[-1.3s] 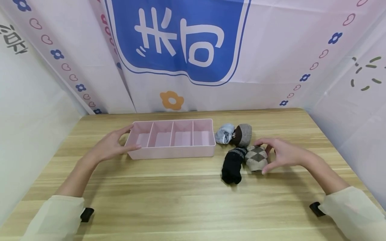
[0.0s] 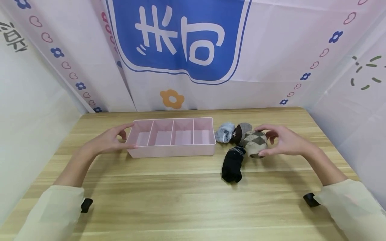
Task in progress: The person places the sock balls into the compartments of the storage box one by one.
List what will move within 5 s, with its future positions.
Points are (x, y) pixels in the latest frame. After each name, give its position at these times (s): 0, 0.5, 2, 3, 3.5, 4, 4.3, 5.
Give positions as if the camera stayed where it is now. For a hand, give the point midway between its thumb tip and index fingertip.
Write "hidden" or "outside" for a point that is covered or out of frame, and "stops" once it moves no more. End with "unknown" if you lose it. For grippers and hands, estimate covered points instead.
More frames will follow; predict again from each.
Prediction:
beige argyle sock ball: (255, 143) (247, 140) (216, 130) (193, 127) (179, 123) (166, 125) (161, 127) (149, 128)
right hand: (250, 142) (244, 139) (212, 129) (189, 126) (174, 123) (161, 125) (156, 126) (144, 128)

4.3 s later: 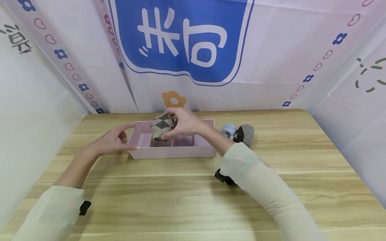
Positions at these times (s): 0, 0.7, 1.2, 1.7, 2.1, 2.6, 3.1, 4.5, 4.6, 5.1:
beige argyle sock ball: (162, 128) (150, 129) (143, 131) (141, 131) (140, 133) (140, 133) (141, 136) stops
right hand: (157, 127) (145, 129) (139, 129) (137, 129) (135, 133) (136, 134) (135, 136) (182, 127) (186, 126) (206, 122)

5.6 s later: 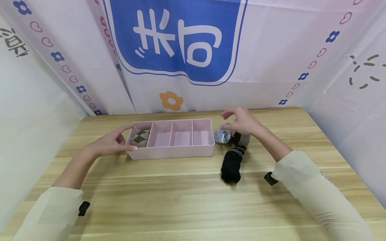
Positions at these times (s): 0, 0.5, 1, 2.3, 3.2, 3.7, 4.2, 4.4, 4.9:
light blue sock ball: (223, 136) (223, 134) (223, 134) (225, 129) (222, 124) (222, 117) (214, 117) (211, 117) (205, 119)
right hand: (216, 122) (221, 126) (221, 130) (222, 124) (220, 118) (220, 112) (213, 111) (210, 112) (203, 114)

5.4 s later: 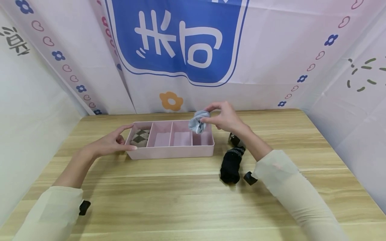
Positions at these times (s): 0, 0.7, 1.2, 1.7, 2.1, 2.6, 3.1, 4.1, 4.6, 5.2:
light blue sock ball: (199, 122) (189, 125) (185, 126) (177, 124) (171, 125) (163, 132) (161, 136) (161, 139) stops
right hand: (196, 117) (186, 120) (182, 121) (174, 119) (167, 119) (160, 125) (156, 131) (157, 134) (170, 124) (187, 123)

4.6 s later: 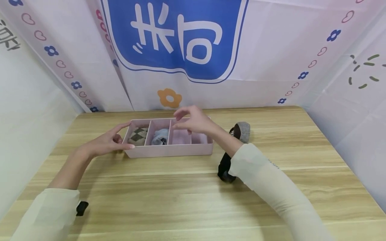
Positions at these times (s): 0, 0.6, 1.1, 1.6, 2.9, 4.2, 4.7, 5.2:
black sock ball: (225, 165) (225, 165) (225, 165) (225, 165) (232, 165) (235, 162) (234, 159) (232, 152)
right hand: (168, 122) (186, 121) (203, 125) (220, 135) (229, 158) (233, 158) (233, 156) (232, 149)

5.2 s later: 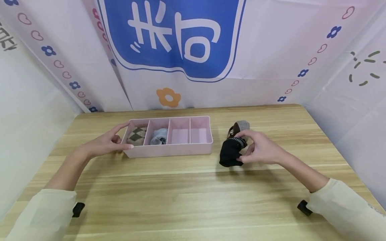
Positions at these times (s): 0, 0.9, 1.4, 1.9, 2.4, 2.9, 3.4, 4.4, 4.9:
black sock ball: (231, 152) (221, 144) (215, 140) (213, 137) (209, 134) (203, 133) (198, 130) (185, 124) (180, 127)
right hand: (232, 149) (221, 141) (216, 138) (214, 135) (210, 132) (204, 130) (198, 127) (186, 121) (179, 123)

